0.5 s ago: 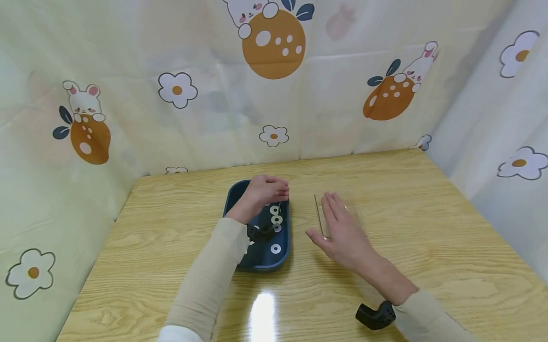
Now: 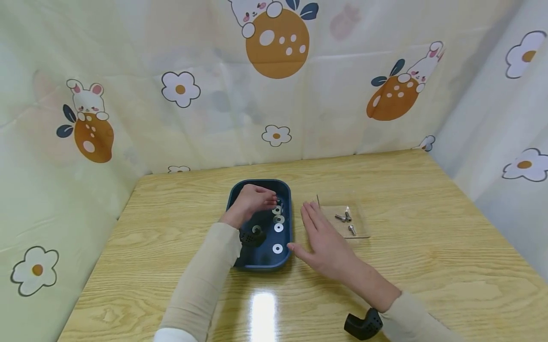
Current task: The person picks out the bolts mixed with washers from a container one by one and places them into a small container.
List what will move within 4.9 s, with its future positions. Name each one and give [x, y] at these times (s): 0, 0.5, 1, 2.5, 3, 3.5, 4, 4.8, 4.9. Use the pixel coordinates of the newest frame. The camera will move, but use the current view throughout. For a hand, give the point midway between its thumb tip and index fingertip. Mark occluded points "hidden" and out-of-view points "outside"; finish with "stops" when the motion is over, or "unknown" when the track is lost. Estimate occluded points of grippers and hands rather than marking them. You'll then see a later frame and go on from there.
silver bolt: [281, 203] [281, 203] [284, 207] [284, 205] [283, 202] [287, 194] [299, 194] [322, 198] [325, 199]
left hand: [284, 193] [286, 200] [292, 201] [294, 201] [293, 195] [297, 188] [309, 185] [332, 191] [335, 191]
right hand: [304, 223] [296, 230] [295, 231] unknown

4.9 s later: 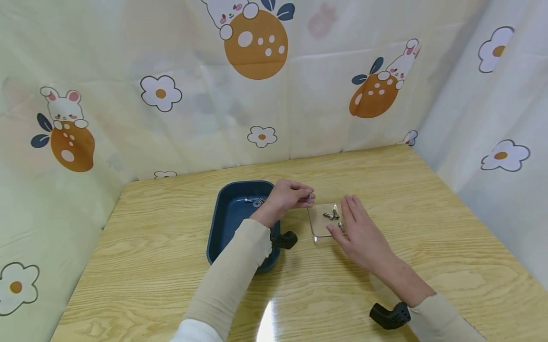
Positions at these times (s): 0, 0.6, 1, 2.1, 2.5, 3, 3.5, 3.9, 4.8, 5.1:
silver bolt: [310, 198] [325, 204] [332, 210] [316, 221] stops
left hand: [320, 190] [333, 197] [336, 201] [310, 187] [291, 184] [269, 186] [265, 190] [269, 193] [278, 193] [280, 192]

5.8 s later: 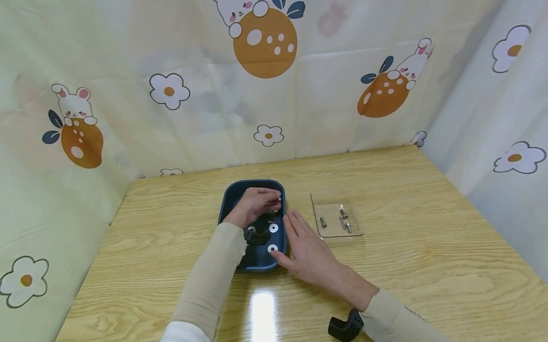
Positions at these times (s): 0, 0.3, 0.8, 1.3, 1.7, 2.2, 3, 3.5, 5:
silver bolt: [279, 199] [280, 197] [282, 192] [291, 191] [301, 189] [313, 194] [334, 203] [341, 212] [323, 219]
left hand: [289, 193] [290, 191] [292, 187] [300, 184] [310, 183] [323, 187] [345, 195] [352, 206] [302, 186]

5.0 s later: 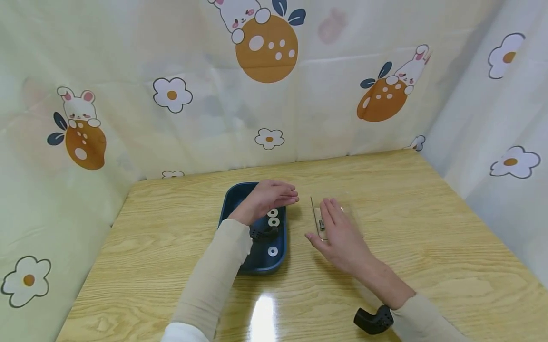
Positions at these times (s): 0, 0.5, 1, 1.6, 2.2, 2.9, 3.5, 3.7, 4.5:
silver bolt: [266, 201] [266, 201] [266, 201] [266, 201] [277, 205] [281, 205] [281, 206] [281, 206] [275, 201]
left hand: [302, 188] [283, 186] [273, 191] [274, 195] [283, 196] [289, 200] [290, 202] [290, 201] [284, 194]
right hand: [323, 216] [306, 222] [290, 231] stops

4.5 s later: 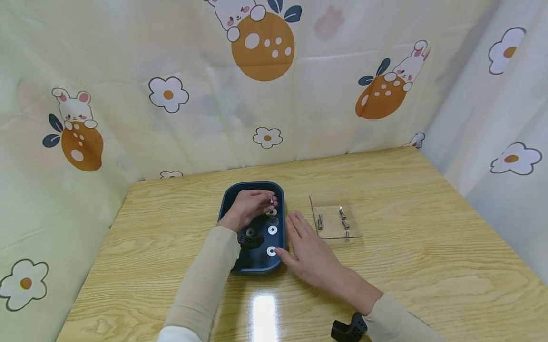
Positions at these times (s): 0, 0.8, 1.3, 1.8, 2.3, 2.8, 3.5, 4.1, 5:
silver bolt: [273, 200] [282, 194] [297, 194] [310, 197] [324, 202] [334, 210] [341, 216] hidden hidden
left hand: [283, 194] [294, 187] [307, 187] [321, 190] [336, 195] [346, 203] [348, 208] [340, 200] [296, 188]
right hand: [291, 230] [309, 223] [326, 218] [343, 215] [352, 215] [352, 216] unknown

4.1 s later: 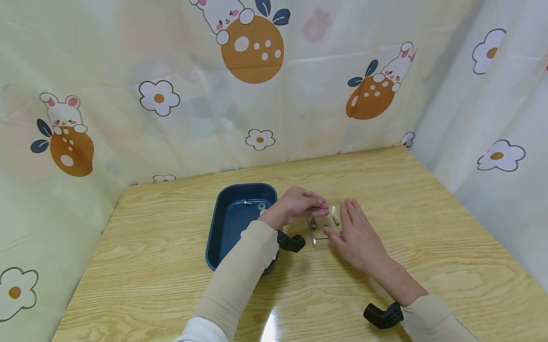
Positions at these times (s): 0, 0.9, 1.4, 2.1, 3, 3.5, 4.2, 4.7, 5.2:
silver bolt: [247, 202] [247, 202] [247, 202] [247, 202] [257, 199] [268, 199] [270, 197] [270, 201] [269, 193]
left hand: [332, 200] [288, 189] [270, 191] [256, 197] [264, 196] [274, 196] [278, 195] [278, 195] [277, 187]
right hand: [341, 214] [312, 216] [294, 223] [282, 232] stops

